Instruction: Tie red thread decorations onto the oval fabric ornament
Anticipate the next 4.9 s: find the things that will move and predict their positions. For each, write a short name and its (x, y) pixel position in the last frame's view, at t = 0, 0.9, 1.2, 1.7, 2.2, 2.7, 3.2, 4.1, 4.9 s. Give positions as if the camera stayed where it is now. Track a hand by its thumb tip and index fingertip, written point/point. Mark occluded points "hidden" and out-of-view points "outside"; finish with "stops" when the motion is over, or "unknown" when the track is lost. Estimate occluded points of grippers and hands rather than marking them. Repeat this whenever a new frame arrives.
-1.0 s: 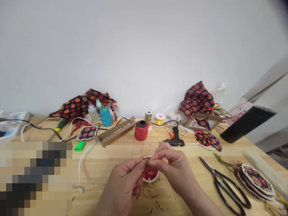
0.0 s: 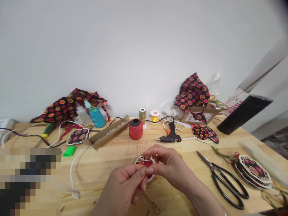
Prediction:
red thread bundle: (146, 169) (146, 165) (148, 168) (147, 169) (139, 176) (137, 177) (138, 178) (147, 171) (159, 142)
left hand: (150, 167)/(149, 189) (149, 168)/(156, 177) (150, 172)/(153, 186) (149, 170)/(151, 187) (141, 162)/(144, 170) (139, 161)/(142, 167) (139, 161)/(143, 166) (150, 172)/(152, 189) (132, 169)/(134, 158)
right hand: (145, 172)/(143, 158) (149, 164)/(152, 171) (149, 163)/(151, 171) (148, 173)/(146, 168) (141, 179)/(135, 168) (138, 186)/(143, 191) (137, 189)/(142, 194) (145, 168)/(149, 174) (166, 124)/(167, 129)

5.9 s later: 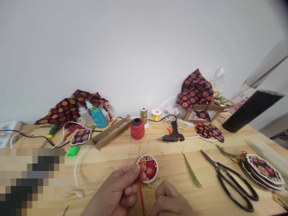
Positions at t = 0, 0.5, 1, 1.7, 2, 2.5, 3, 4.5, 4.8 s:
red thread bundle: (141, 193) (137, 188) (134, 210) outside outside outside outside outside outside
black scissors: (227, 178) (227, 178) (227, 178) (227, 178) (227, 178) (227, 178) (227, 178) (228, 176) (222, 182)
left hand: (142, 167)/(142, 171) (143, 162)/(146, 166) (144, 166)/(145, 176) (144, 180)/(147, 193) (145, 183)/(142, 204) (140, 179)/(142, 187) (142, 183)/(145, 184) (136, 172)/(136, 172) (138, 172)/(138, 172)

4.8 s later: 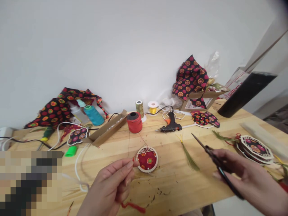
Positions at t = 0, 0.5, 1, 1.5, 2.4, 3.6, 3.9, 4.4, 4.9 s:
red thread bundle: (131, 205) (132, 205) (133, 203) (134, 203) (136, 200) (136, 199) (126, 187) (134, 186) (136, 184)
black scissors: (217, 163) (163, 188) (159, 186) (160, 185) (174, 183) (222, 157) stops
left hand: (136, 164)/(137, 164) (140, 167)/(141, 173) (139, 169)/(142, 173) (140, 169)/(141, 175) (142, 166)/(147, 169) (133, 160)/(136, 157) (121, 153)/(124, 150) (136, 162)/(138, 156) (139, 157)/(140, 149)
right hand: (215, 171)/(209, 159) (172, 214)/(171, 205) (163, 202)/(163, 204) (157, 208)/(165, 210) (169, 199)/(169, 203) (136, 173)/(134, 141) (150, 166)/(144, 174) (133, 167)/(132, 149) (142, 158)/(142, 164)

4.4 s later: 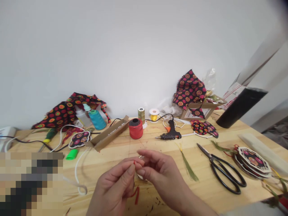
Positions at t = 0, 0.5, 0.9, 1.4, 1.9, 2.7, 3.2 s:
red thread bundle: (136, 191) (138, 190) (138, 194) (138, 194) (143, 173) (142, 168) (150, 156)
left hand: (138, 167)/(140, 162) (141, 163)/(141, 156) (142, 162)/(144, 157) (142, 163)/(144, 157) (149, 169)/(151, 188) (146, 168)/(148, 176) (145, 165)/(149, 163)
right hand: (135, 173)/(134, 155) (144, 164)/(143, 170) (139, 168)/(138, 183) (145, 169)/(143, 156) (144, 164)/(149, 174) (143, 166)/(143, 166) (153, 146)/(156, 151)

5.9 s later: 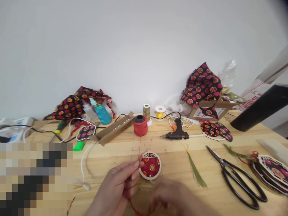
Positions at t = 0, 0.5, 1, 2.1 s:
red thread bundle: (134, 208) (132, 195) (135, 190) hidden
red thread spool: (140, 125) (140, 125) (140, 125) (132, 129)
left hand: (142, 162)/(138, 173) (136, 163)/(137, 170) (137, 159)/(139, 166) unknown
right hand: (154, 211)/(142, 191) (142, 159)/(134, 158) (144, 145)/(142, 150) (128, 128)/(135, 117)

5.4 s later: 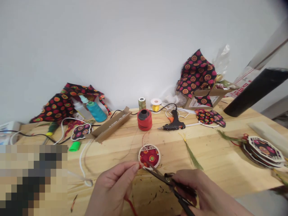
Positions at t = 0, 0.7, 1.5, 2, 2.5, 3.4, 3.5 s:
red thread bundle: (131, 204) (132, 208) (131, 207) (132, 201) (134, 201) (151, 168) (151, 168)
black scissors: (173, 187) (169, 189) (170, 186) (188, 211) (219, 154) (223, 156) (223, 156)
left hand: (140, 164)/(141, 165) (146, 172)/(150, 171) (148, 171)/(149, 172) (134, 157)/(135, 158) (141, 159)/(143, 165) (153, 166)/(148, 182) (153, 165)/(148, 183)
right hand: (174, 206)/(175, 205) (175, 211)/(172, 212) (170, 205)/(178, 206) (200, 215)/outside (217, 157)/(219, 151) (153, 169)/(149, 169) (154, 168)/(150, 171)

